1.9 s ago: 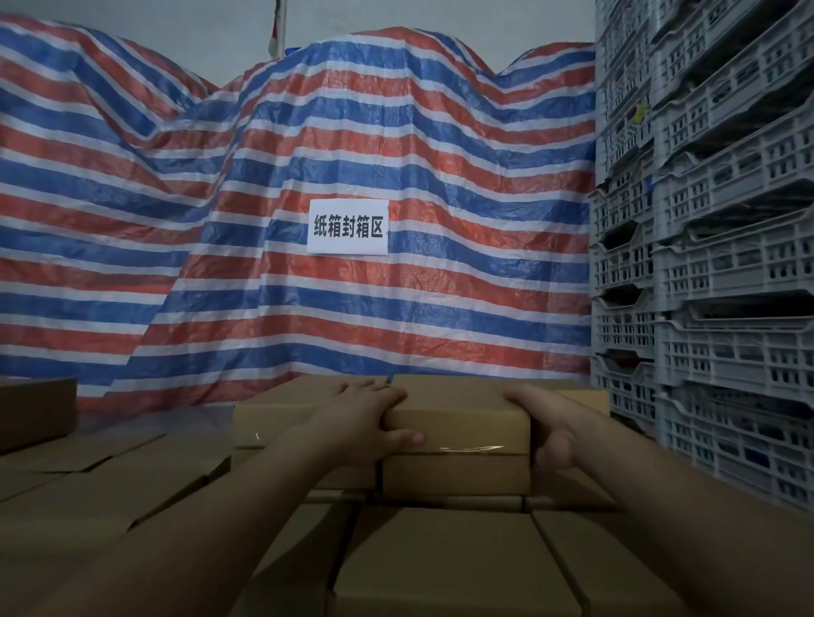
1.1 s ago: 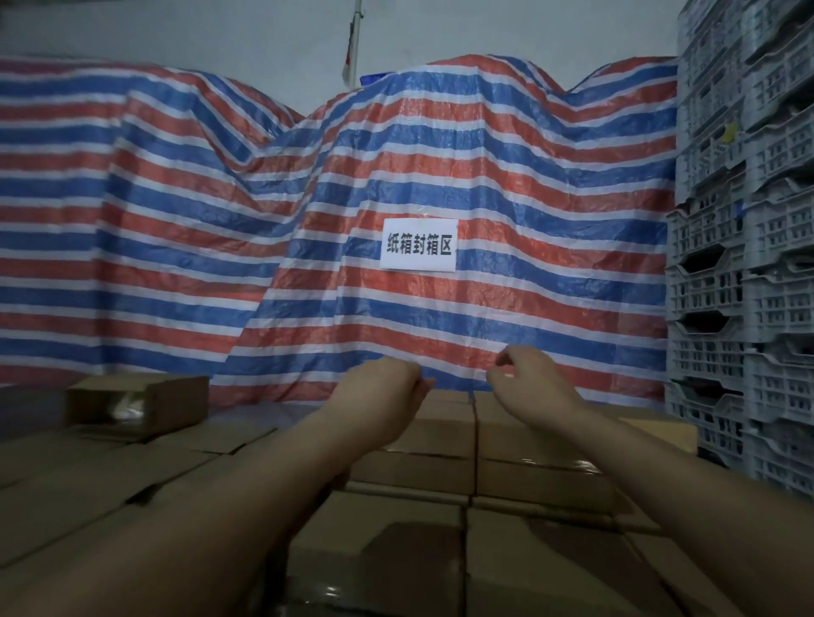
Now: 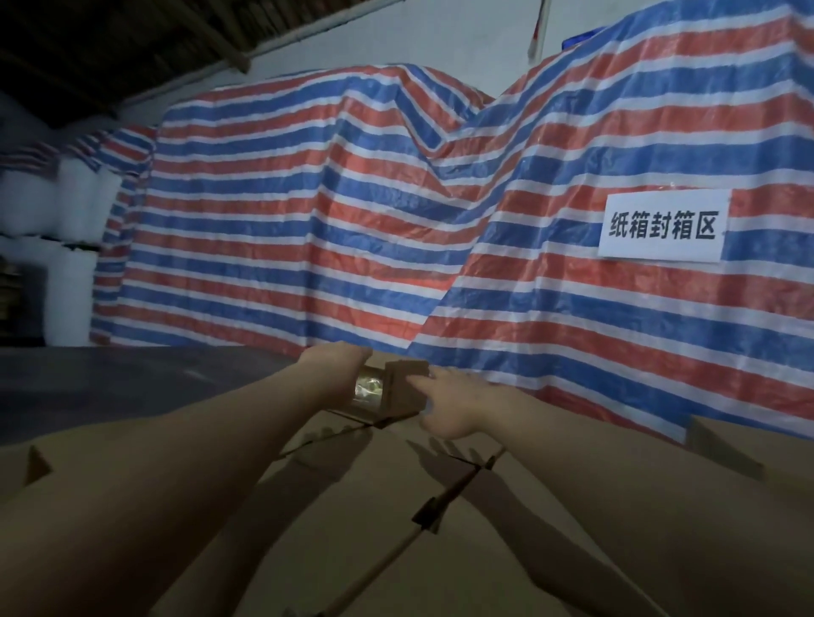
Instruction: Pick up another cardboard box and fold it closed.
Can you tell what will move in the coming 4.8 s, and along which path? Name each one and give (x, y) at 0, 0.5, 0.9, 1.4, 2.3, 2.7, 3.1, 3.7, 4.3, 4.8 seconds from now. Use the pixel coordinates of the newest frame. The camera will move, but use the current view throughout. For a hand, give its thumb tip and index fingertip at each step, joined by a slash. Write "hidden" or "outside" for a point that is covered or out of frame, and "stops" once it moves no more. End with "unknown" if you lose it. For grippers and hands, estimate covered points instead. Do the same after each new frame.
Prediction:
brown cardboard box: (379, 387) (369, 387) (367, 368) (441, 333) outside outside outside outside outside outside
left hand: (353, 381)/(365, 363) (359, 378)/(374, 358) (388, 341)/(392, 314) (468, 213)/(479, 220) unknown
right hand: (418, 411)/(406, 371) (410, 404)/(383, 367) (413, 359)/(411, 352) (510, 238)/(563, 252) unknown

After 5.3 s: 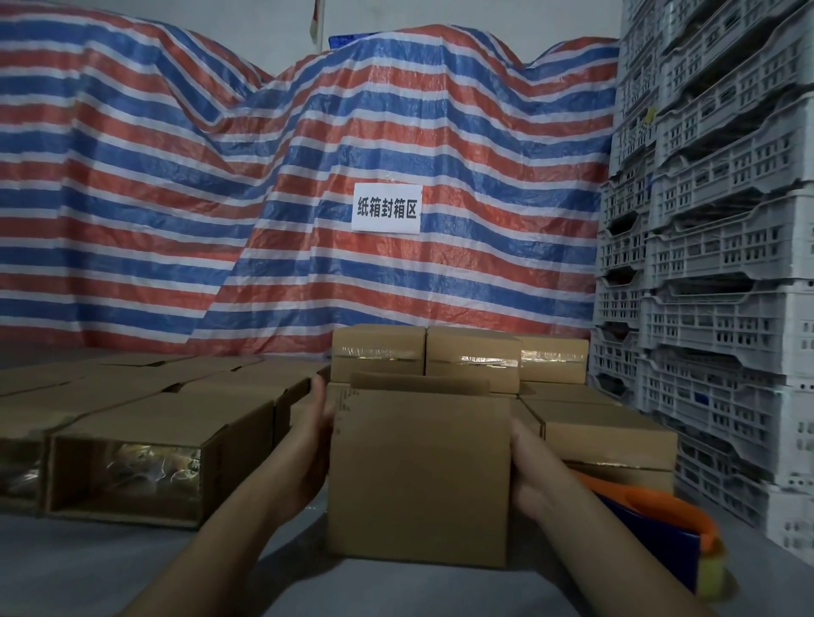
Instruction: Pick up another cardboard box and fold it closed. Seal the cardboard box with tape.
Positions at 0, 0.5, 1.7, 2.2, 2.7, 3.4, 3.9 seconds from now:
brown cardboard box: (420, 473) (419, 483) (418, 490) stops
orange and blue tape dispenser: (659, 532) (659, 532) (659, 532) (659, 532) (659, 532) (615, 531) (552, 361)
left hand: (330, 380)/(380, 414) (361, 402)/(375, 405) (351, 413)/(369, 410) (369, 392)/(383, 405) (488, 448)/(459, 409) (486, 451)/(454, 410) (437, 353)/(449, 400)
right hand: (474, 409)/(459, 421) (472, 411)/(459, 407) (467, 416)/(461, 387) (473, 421)/(447, 420) (477, 416)/(452, 410) (564, 486)/(628, 530) (536, 293)/(549, 352)

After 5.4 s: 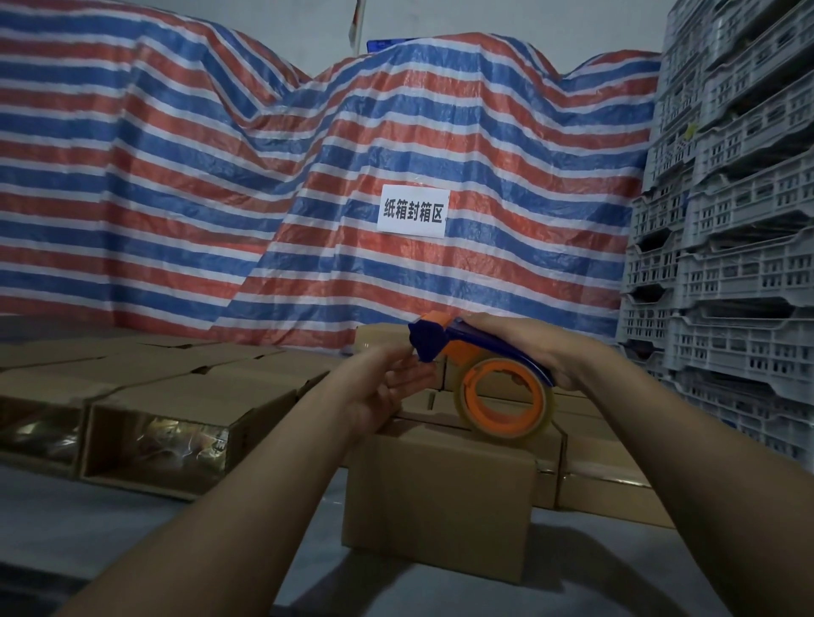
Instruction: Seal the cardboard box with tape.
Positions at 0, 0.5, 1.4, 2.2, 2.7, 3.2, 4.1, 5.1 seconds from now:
orange and blue tape dispenser: (486, 374) (480, 374) (513, 383) (486, 390) (488, 387) (483, 388) stops
left hand: (422, 353)/(428, 358) (403, 369)/(414, 367) (377, 353)/(380, 356) (350, 386)/(359, 390) (343, 391)/(358, 398) (344, 406)/(357, 407) (364, 437)/(368, 449) (417, 411)/(405, 391)
right hand: (462, 309)/(459, 349) (453, 313)/(454, 348) (477, 328)/(476, 350) (433, 345)/(455, 363) (441, 334)/(456, 360) (433, 339)/(452, 365) (432, 343)/(447, 365) (430, 346)/(447, 369)

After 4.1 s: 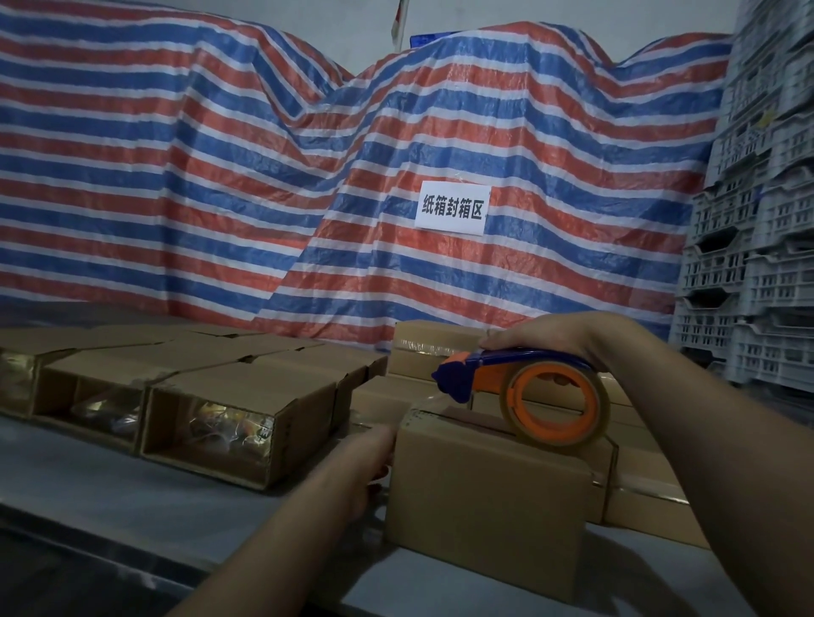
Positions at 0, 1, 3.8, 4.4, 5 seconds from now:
brown cardboard box: (488, 499) (487, 503) (497, 507) (524, 518) (501, 510)
orange and blue tape dispenser: (529, 394) (521, 392) (640, 524) (655, 534) (713, 549)
left hand: (404, 435)/(407, 447) (460, 412)/(447, 390) (614, 508)/(606, 433) (628, 512)/(622, 435) (616, 511)/(603, 436)
right hand: (477, 343)/(491, 365) (474, 345)/(490, 370) (628, 453)/(608, 465) (646, 461)/(646, 507) (661, 496)/(708, 499)

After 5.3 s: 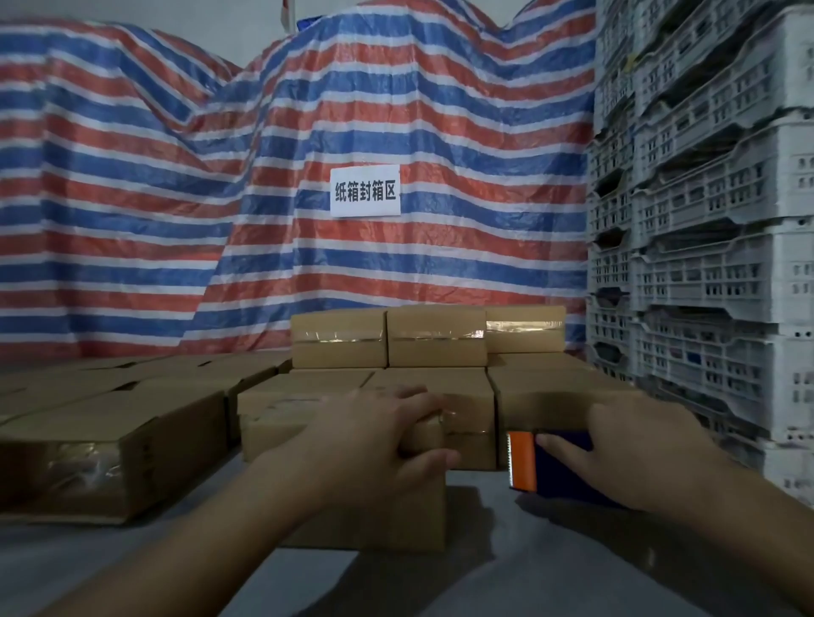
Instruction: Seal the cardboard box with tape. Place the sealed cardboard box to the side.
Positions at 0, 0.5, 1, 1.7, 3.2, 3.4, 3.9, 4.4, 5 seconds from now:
brown cardboard box: (350, 483) (352, 484) (352, 480) (351, 481) (549, 267) (562, 292) (537, 334) (533, 337) (526, 329)
orange and blue tape dispenser: (566, 468) (588, 478) (608, 474) stops
left hand: (463, 454)/(460, 384) (461, 451)/(460, 387) (460, 452)/(457, 375) (444, 478)/(433, 349) (535, 266)/(480, 206) (538, 314)/(517, 247) (516, 332)/(501, 298) (524, 314)/(498, 312) (477, 237)/(457, 270)
right hand: (529, 433)/(598, 449) (558, 452)/(617, 490) (450, 254)/(438, 267) (450, 361)/(419, 370) (595, 232)/(584, 260) (593, 256)/(595, 285) (570, 296)/(575, 322) (589, 287)/(555, 328) (581, 218)/(567, 243)

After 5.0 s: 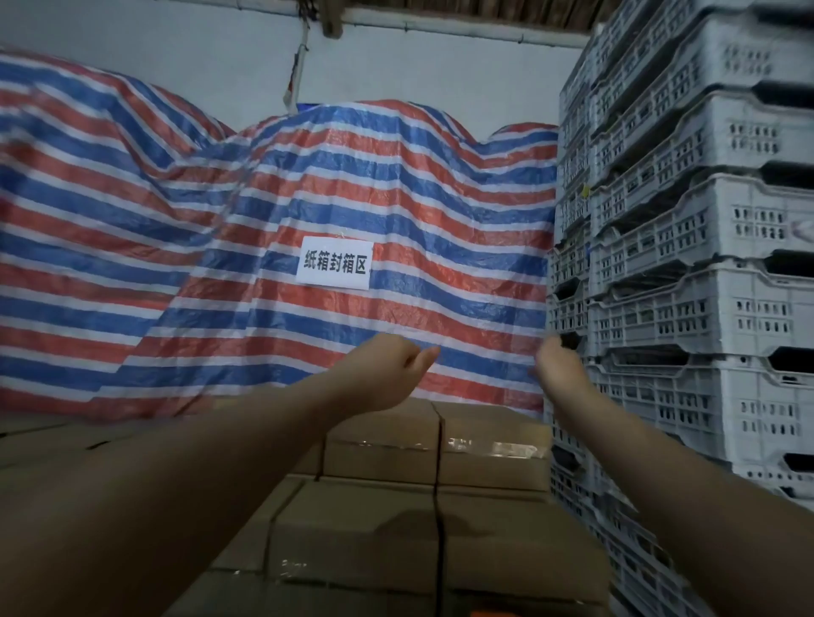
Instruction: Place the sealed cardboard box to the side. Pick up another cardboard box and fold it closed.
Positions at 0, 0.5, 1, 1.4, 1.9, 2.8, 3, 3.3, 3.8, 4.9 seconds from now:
open brown cardboard box: outside outside outside outside outside outside outside (40, 535) (293, 581) hidden
left hand: (436, 346)/(411, 378) (221, 266)/(234, 257) outside outside outside outside outside outside (210, 437)/(237, 458) unknown
right hand: (543, 336)/(529, 357) (216, 351)/(298, 309) outside outside outside (1, 451)/outside (38, 426)/(6, 435) (173, 418)/(159, 420) (364, 488)/(349, 494) unknown

